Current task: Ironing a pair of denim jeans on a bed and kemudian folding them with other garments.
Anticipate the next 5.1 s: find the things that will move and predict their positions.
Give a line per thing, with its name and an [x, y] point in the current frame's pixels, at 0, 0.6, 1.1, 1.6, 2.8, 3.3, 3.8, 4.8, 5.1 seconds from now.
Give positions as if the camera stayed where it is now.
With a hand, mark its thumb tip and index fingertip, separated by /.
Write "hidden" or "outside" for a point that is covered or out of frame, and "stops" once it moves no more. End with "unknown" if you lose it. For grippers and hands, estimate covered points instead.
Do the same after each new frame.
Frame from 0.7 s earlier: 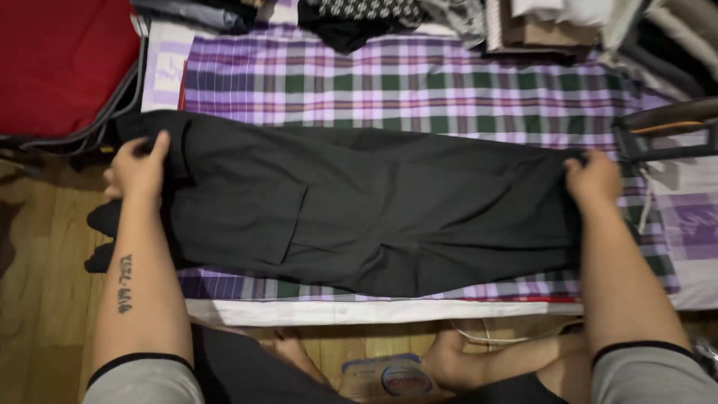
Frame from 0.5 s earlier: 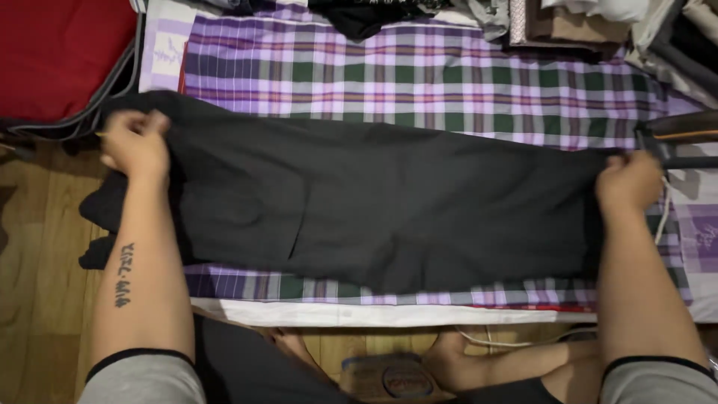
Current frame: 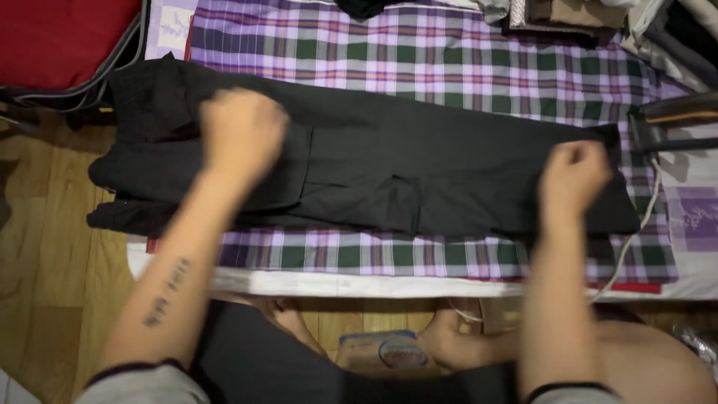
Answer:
black cargo pants: [365, 163] [382, 167] [383, 178] [374, 171] [352, 163] [353, 177] [346, 172] [351, 169] [354, 167]
left hand: [273, 119]/[269, 118] [377, 195]/[396, 200] [392, 163]/[399, 167] [345, 203]/[337, 187] [229, 231]/[213, 208] [220, 227]/[205, 212] [321, 252]/[323, 223] [374, 187]/[390, 191] [395, 171]/[398, 170]
right hand: [568, 149]/[569, 153] [373, 231]/[396, 218] [391, 227]/[422, 211] [420, 206]/[436, 189] [609, 215]/[598, 219] [633, 223]/[630, 234] [609, 220]/[642, 224] [392, 244]/[409, 217] [373, 220]/[402, 203]

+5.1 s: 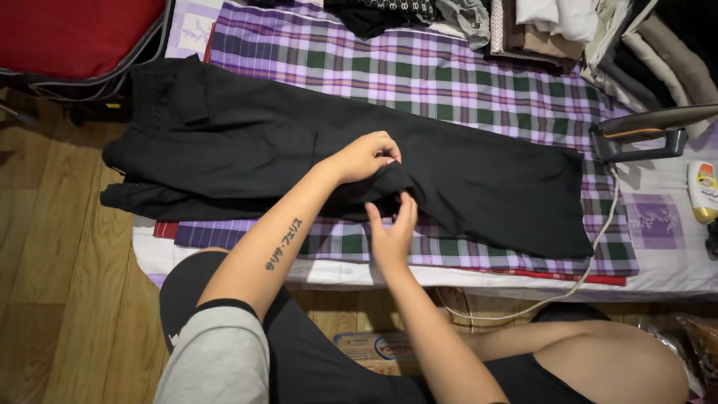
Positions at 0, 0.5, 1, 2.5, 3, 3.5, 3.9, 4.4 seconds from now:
black cargo pants: [356, 157] [354, 156] [357, 154] [364, 174] [359, 172] [348, 168] [345, 163] [357, 177]
left hand: [392, 163]/[395, 162] [388, 157]/[391, 160] [379, 168]/[385, 173] [156, 202]/[146, 200] [121, 161]/[81, 161] [199, 101]/[192, 96] [157, 72]/[156, 63] [167, 68]/[162, 67]
right hand: [371, 205]/[398, 192] [369, 210]/[376, 218] [373, 200]/[382, 194] [508, 193]/[531, 182] [513, 192]/[538, 178] [520, 205]/[533, 203] [522, 209]/[520, 211] [537, 214]/[549, 207]

